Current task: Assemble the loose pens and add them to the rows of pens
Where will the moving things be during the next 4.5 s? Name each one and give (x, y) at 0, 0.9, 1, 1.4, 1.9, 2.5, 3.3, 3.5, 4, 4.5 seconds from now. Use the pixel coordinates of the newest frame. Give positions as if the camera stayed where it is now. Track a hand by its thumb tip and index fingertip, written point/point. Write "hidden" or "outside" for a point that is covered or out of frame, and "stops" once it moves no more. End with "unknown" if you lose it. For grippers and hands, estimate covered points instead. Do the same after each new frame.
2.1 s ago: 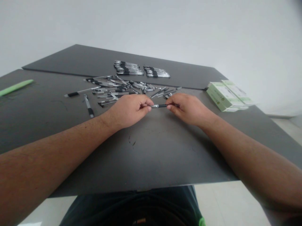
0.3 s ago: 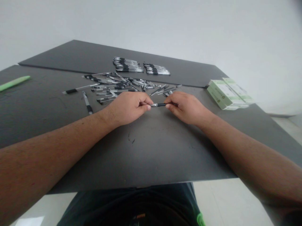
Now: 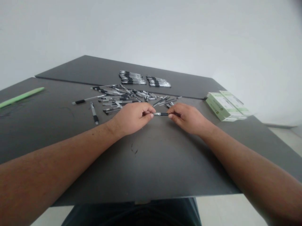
clear pen with black grip: (164, 114) (160, 87) (159, 87) (159, 87) (159, 87) hidden hidden hidden hidden hidden
clear pen cap: hidden hidden hidden hidden hidden (202, 123) (202, 123) (198, 124) (192, 114) (153, 111)
left hand: (151, 115)/(154, 113) (153, 116)/(156, 119) (153, 116)/(156, 119) (154, 117)/(156, 120) (153, 118)/(156, 120) (152, 117)/(155, 117) (152, 118)/(155, 118) (152, 118)/(155, 118) (153, 118)/(156, 118) (170, 115)/(163, 113)
right hand: (170, 115)/(168, 116) (163, 89)/(162, 89) (163, 88)/(162, 87) (163, 87)/(163, 87) (171, 88)/(171, 88) (205, 113)/(206, 114) (202, 118)/(205, 117) (197, 125)/(201, 123) (194, 119)/(192, 116) (158, 110)/(159, 108)

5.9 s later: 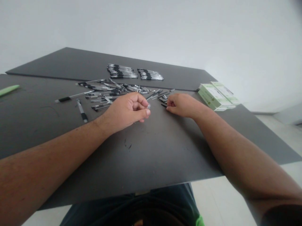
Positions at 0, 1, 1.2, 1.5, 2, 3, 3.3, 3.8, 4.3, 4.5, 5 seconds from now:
small black pen clip: (164, 105) (159, 101) (154, 110) (153, 110) (153, 110) (152, 108) (151, 107) (150, 105) hidden hidden hidden
left hand: (151, 114)/(146, 107) (149, 111)/(148, 108) (150, 111)/(149, 108) (151, 116)/(149, 113) (151, 113)/(148, 111) stops
right hand: (169, 108)/(169, 108) (164, 106)/(162, 105) (161, 111)/(158, 111) (156, 110)/(151, 110) (153, 106)/(154, 105) (151, 107)/(148, 107) (151, 108)/(148, 105) (149, 113)/(146, 105) (153, 115)/(147, 106) (153, 115)/(146, 107) (152, 112)/(141, 103)

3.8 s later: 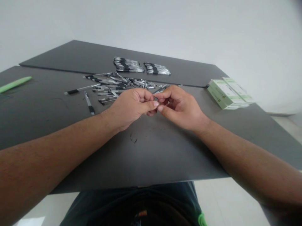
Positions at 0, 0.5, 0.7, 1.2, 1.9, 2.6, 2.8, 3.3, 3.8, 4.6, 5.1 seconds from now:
clear pen cap: (156, 100) (156, 101) (156, 102) (159, 103) (160, 100) (166, 101) (169, 102) (169, 106) stops
clear pen with black grip: hidden hidden hidden hidden hidden hidden (136, 112) (136, 112) (136, 112) (126, 104) (137, 98)
left hand: (160, 105)/(155, 105) (161, 106)/(154, 107) (160, 106)/(154, 107) (161, 105)/(154, 106) (162, 103)/(154, 105) (152, 100)/(152, 103) (149, 97)/(148, 101) (143, 91)/(144, 91) (118, 86)/(122, 84) (120, 100)/(126, 103) (132, 99)/(136, 98)
right hand: (155, 108)/(153, 100) (159, 111)/(153, 101) (159, 111)/(153, 102) (158, 107)/(147, 97) (156, 107)/(147, 97) (166, 103)/(161, 98) (168, 104)/(166, 102) (173, 100)/(168, 100) (179, 91)/(176, 92) (176, 93)/(173, 94) (168, 99)/(164, 97)

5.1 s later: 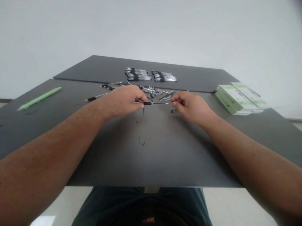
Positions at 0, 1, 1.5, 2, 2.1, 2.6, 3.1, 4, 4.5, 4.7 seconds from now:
clear pen with black grip: (147, 104) (169, 121) (165, 112) (164, 110) (164, 109) (176, 104) (185, 96) (184, 97) stops
left hand: (141, 105)/(145, 104) (161, 103)/(159, 105) (160, 103)/(157, 106) (159, 103)/(157, 105) (158, 101)/(157, 103) (142, 101)/(144, 102) (135, 94)/(138, 94) (121, 91)/(124, 91) (122, 102)/(125, 104) (124, 104)/(126, 106)
right hand: (175, 104)/(171, 102) (164, 114)/(165, 118) (163, 113)/(162, 115) (163, 112)/(162, 113) (163, 112)/(163, 113) (171, 100)/(172, 101) (179, 89)/(179, 91) (178, 90)/(178, 93) (178, 92)/(177, 94) (177, 92)/(177, 94)

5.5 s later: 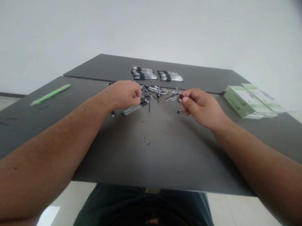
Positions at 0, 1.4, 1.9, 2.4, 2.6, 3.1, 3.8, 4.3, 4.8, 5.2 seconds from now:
clear pen with black grip: (183, 99) (171, 111) (172, 111) (171, 110) (173, 111) (170, 112) (169, 114) (171, 112) (173, 108) (191, 101)
silver pen tip: hidden (164, 111) (165, 110) (164, 109) (164, 110) (165, 110) (164, 113) (165, 111) (167, 106) (184, 98)
left hand: (136, 101)/(138, 101) (161, 110)/(163, 109) (164, 110)/(163, 110) (162, 111)/(161, 110) (163, 112)/(162, 111) (163, 112)/(163, 111) (162, 113)/(162, 114) (163, 113)/(162, 114) (163, 110)/(163, 108) (160, 107)/(161, 106)
right hand: (179, 100)/(179, 101) (173, 114)/(173, 114) (174, 115)/(173, 113) (174, 112)/(168, 111) (173, 115)/(171, 112) (172, 114)/(170, 114) (170, 114)/(169, 117) (171, 115)/(170, 115) (174, 110)/(174, 110) (186, 104)/(187, 104)

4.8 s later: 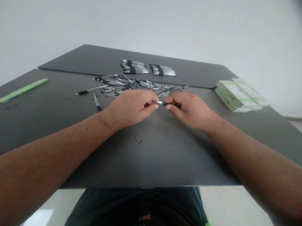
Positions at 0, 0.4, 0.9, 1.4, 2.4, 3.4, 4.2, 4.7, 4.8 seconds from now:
clear pen cap: hidden (174, 107) (173, 102) (159, 109) (156, 98) (157, 99) stops
clear pen with black grip: (166, 104) (184, 97) (179, 97) (171, 105) (169, 101) (166, 100) stops
silver pen tip: (159, 102) (177, 93) (172, 94) (163, 100) (163, 99) hidden hidden hidden hidden
left hand: (155, 106)/(156, 105) (152, 104)/(153, 102) (152, 106)/(154, 105) (157, 110)/(162, 109) (153, 99)/(153, 97) (154, 100)/(156, 101) (154, 100)/(155, 101) stops
right hand: (167, 106)/(166, 106) (179, 100)/(180, 99) (176, 103)/(174, 104) (164, 112)/(165, 110) (172, 103)/(165, 104) (171, 103)/(167, 103) stops

